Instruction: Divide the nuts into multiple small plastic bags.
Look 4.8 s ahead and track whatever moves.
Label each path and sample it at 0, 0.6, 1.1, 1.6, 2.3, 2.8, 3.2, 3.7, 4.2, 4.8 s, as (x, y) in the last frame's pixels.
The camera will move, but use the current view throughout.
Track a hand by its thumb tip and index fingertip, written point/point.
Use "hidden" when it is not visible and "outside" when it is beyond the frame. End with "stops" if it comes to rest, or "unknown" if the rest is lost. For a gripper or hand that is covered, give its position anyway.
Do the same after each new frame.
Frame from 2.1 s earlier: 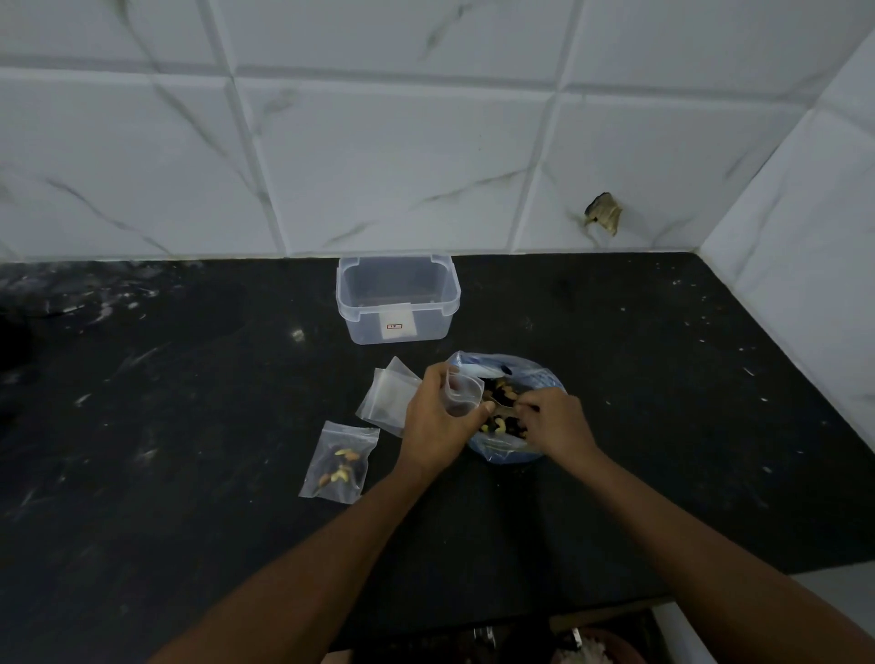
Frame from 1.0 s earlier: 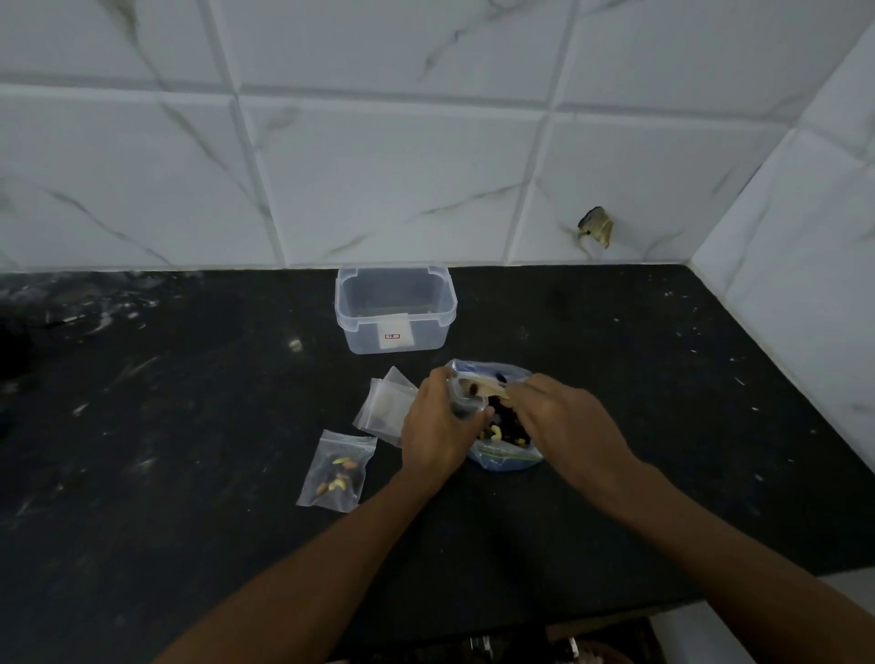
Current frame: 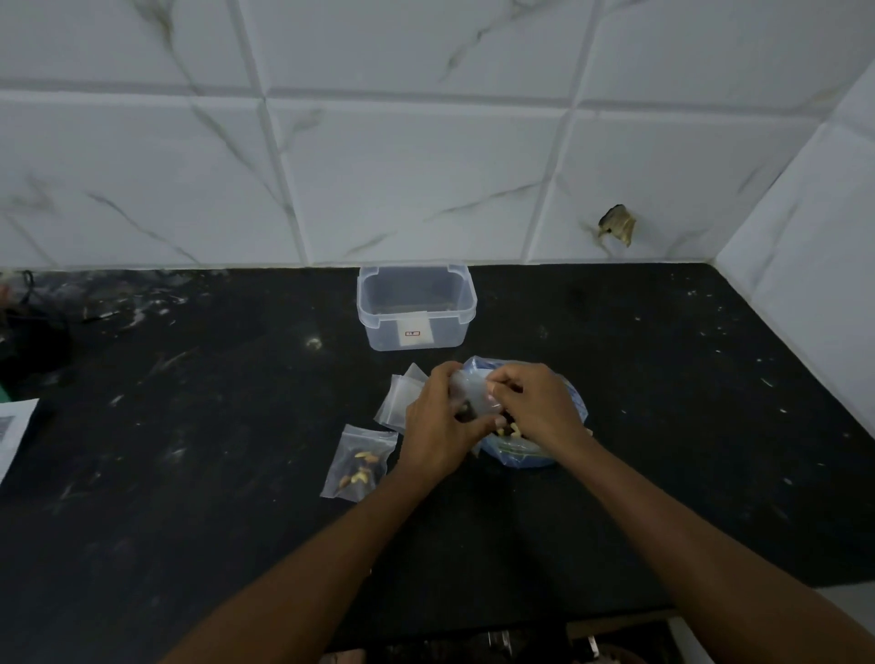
small clear zip bag: (472, 398) (461, 414) (461, 414) (457, 412) (426, 421) (407, 493) stops
small clear zip bag: (401, 401) (401, 401) (401, 401) (401, 401) (401, 401) (401, 401) (401, 401) (405, 392) (420, 398) (452, 417)
left hand: (497, 414)/(467, 368) (447, 379)/(455, 384) (457, 386)/(462, 388) (451, 381)/(454, 383) (415, 390)/(422, 398) (398, 449)/(403, 452) (394, 395)/(387, 393) (387, 392)/(380, 405) (416, 393)/(413, 387) (428, 399)/(435, 411)
right hand: (490, 383)/(482, 384) (477, 388)/(473, 393) (470, 390)/(465, 390) (480, 386)/(475, 382) (452, 401)/(447, 403) (429, 466)/(427, 463) (441, 454)/(439, 440) (457, 442)/(456, 437) (443, 404)/(451, 381) (473, 398)/(464, 397)

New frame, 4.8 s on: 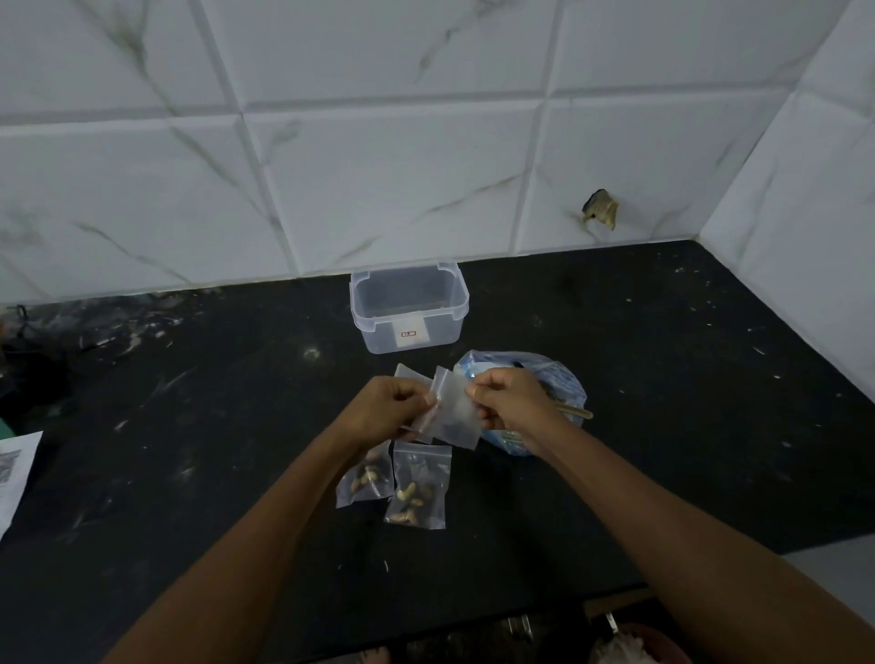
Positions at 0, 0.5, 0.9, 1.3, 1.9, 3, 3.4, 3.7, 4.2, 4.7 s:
small wooden spoon: (565, 409) (565, 409) (565, 409) hidden hidden (544, 411) (564, 404) (581, 391) (568, 367) (585, 382)
small clear zip bag: (453, 408) (455, 389) (456, 404) (474, 389) (471, 381) (492, 421) (479, 403) (481, 398) (490, 383) (476, 389)
left hand: (429, 396)/(437, 406) (453, 382)/(448, 393) (438, 391)/(433, 397) (496, 433)/(484, 342) (501, 400)/(473, 346) (512, 442)/(499, 381) (501, 418)/(485, 373) (505, 416)/(480, 366) (518, 395)/(481, 354) (505, 399)/(471, 365)
right hand: (473, 390)/(464, 390) (452, 372)/(446, 383) (478, 389)/(476, 402) (483, 382)/(473, 378) (510, 360)/(507, 360) (533, 416)/(527, 422) (568, 410)/(559, 419) (584, 399)/(571, 406) (545, 376)/(545, 384) (581, 378)/(582, 393)

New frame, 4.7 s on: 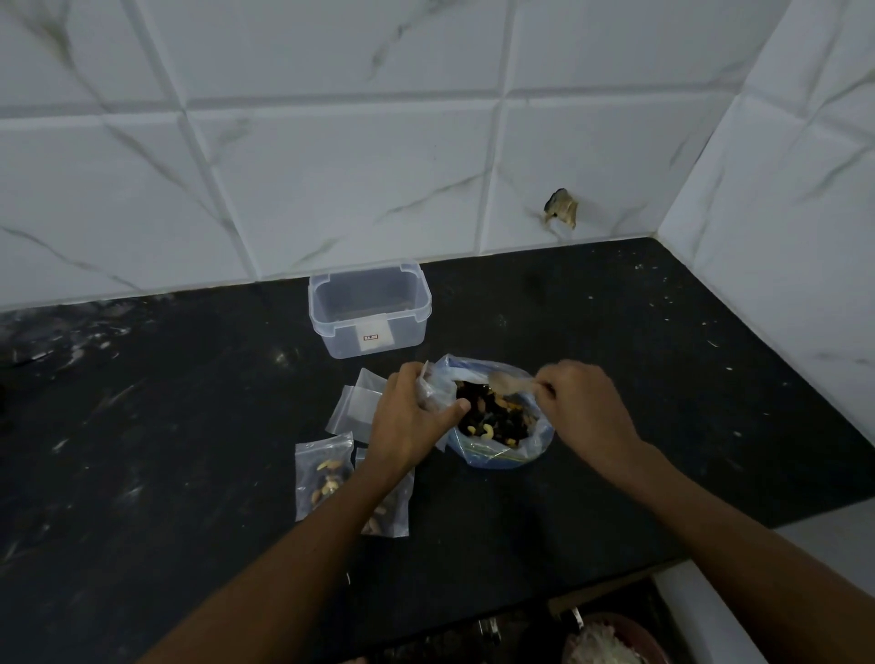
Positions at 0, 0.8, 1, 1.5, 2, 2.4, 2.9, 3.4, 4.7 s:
small wooden spoon: (528, 387) (498, 411) (507, 410) (517, 384) (480, 376) (521, 405) hidden hidden (513, 413)
small clear zip bag: (436, 393) (443, 409) (435, 406) (454, 391) (459, 384) (441, 383) (440, 379) (461, 381) (463, 382)
left hand: (466, 402)/(432, 368) (469, 420)/(450, 393) (462, 415)/(444, 390) (483, 408)/(448, 368) (490, 396)/(453, 362) (477, 390)/(441, 358) (473, 387)/(437, 354) (435, 403)/(447, 400) (443, 354)/(454, 359)
right hand: (540, 378)/(541, 393) (505, 411)/(495, 417) (521, 413)/(511, 414) (535, 382)/(524, 391) (506, 427)/(505, 415) (540, 405)/(537, 422) (455, 390)/(452, 390) (494, 376)/(485, 374) (478, 363)/(474, 365)

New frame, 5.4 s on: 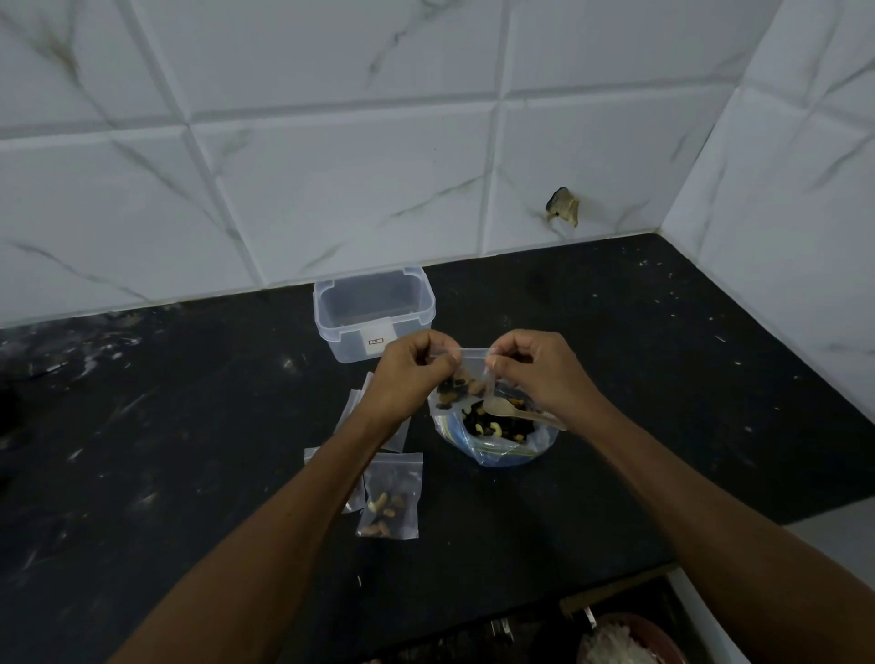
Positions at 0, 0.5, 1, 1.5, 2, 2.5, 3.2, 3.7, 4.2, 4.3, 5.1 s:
small clear zip bag: (463, 379) (468, 381) (466, 383) (458, 380) (442, 384) (381, 399) (297, 425) (271, 499) (274, 509) (275, 510) (269, 491)
small clear zip bag: (355, 409) (355, 409) (355, 409) (355, 409) (355, 409) (355, 409) (331, 407) (321, 406) (333, 406) (334, 407) (373, 390)
left hand: (454, 356)/(460, 358) (463, 356)/(469, 359) (469, 354)/(471, 362) (450, 356)/(455, 362) (433, 354)/(437, 367) (379, 372)/(382, 377) (291, 404)/(299, 407) (260, 470)/(263, 475) (272, 472)/(271, 469) (266, 471)/(268, 462) (388, 386)/(387, 399)
right hand: (490, 361)/(487, 363) (491, 361)/(487, 360) (483, 361)/(479, 363) (475, 365)/(470, 363) (462, 373)/(457, 368) (397, 379)/(393, 379) (330, 414)/(324, 414) (386, 404)/(379, 401) (384, 423)/(385, 393) (386, 422)/(386, 397) (414, 378)/(421, 353)

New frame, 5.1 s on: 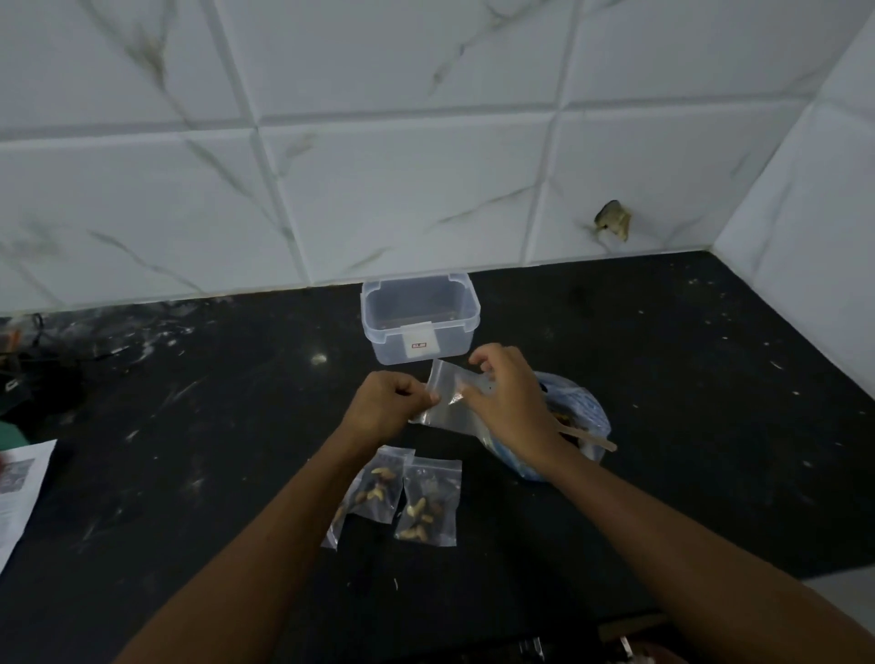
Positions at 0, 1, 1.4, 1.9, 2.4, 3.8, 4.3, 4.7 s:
small wooden spoon: (574, 433) (574, 433) (574, 433) (574, 433) hidden (567, 427) (566, 414) (559, 430)
small clear zip bag: (455, 400) (453, 400) (459, 401) (467, 398) (483, 403) (491, 391) (496, 415) (499, 428)
left hand: (435, 392)/(433, 405) (463, 402)/(463, 409) (460, 380)/(461, 401) (462, 395)/(456, 408) (501, 451)/(484, 350) (517, 411)/(491, 347) (516, 445)/(502, 378) (529, 462)/(507, 393)
right hand: (461, 386)/(469, 361) (465, 395)/(452, 400) (471, 388)/(464, 401) (475, 394)/(478, 394) (504, 397)/(500, 398) (570, 409)/(574, 415) (585, 425)/(583, 426) (574, 429)/(576, 439)

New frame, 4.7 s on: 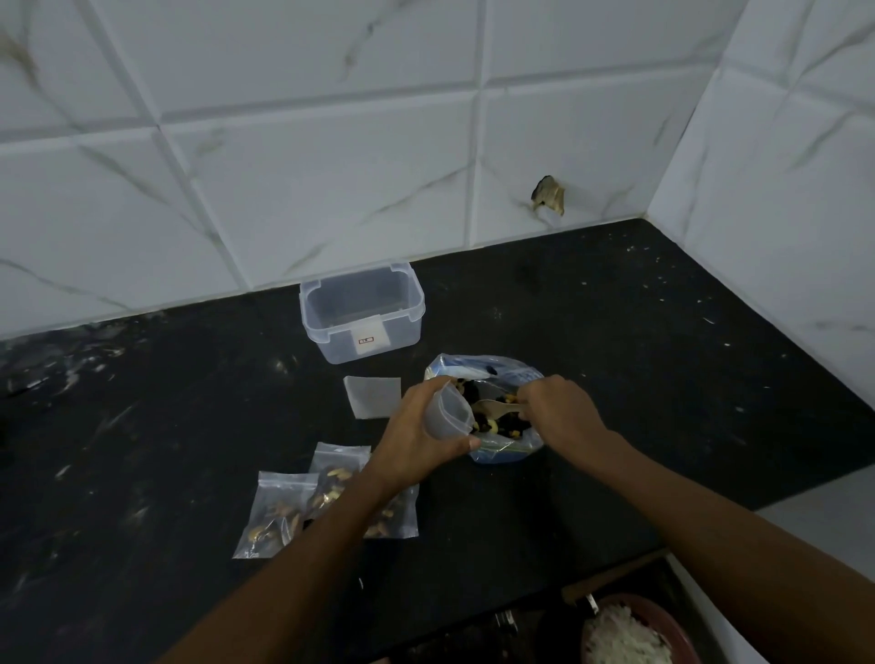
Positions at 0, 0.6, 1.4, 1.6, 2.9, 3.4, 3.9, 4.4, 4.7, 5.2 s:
small wooden spoon: (510, 408) (499, 416) (512, 402) (515, 388) (531, 385) (516, 418) (512, 397) (503, 420) (511, 410) (515, 376)
small clear zip bag: (447, 413) (451, 418) (452, 401) (459, 401) (444, 396) (447, 407) (445, 409) (448, 410) (436, 396) (462, 392)
left hand: (478, 443)/(454, 378) (484, 439)/(452, 382) (475, 420)/(445, 366) (479, 424)/(449, 367) (466, 406)/(443, 367) (472, 416)/(446, 385) (472, 412)/(445, 385) (479, 414)/(452, 388) (463, 406)/(442, 375) (485, 409)/(459, 366)
right hand: (524, 405)/(527, 414) (509, 411)/(510, 420) (524, 407)/(520, 414) (530, 389)/(527, 400) (546, 382)/(549, 397) (535, 416)/(534, 418) (528, 400)/(526, 401) (508, 418)/(509, 435) (524, 416)/(519, 424) (524, 375)/(521, 387)

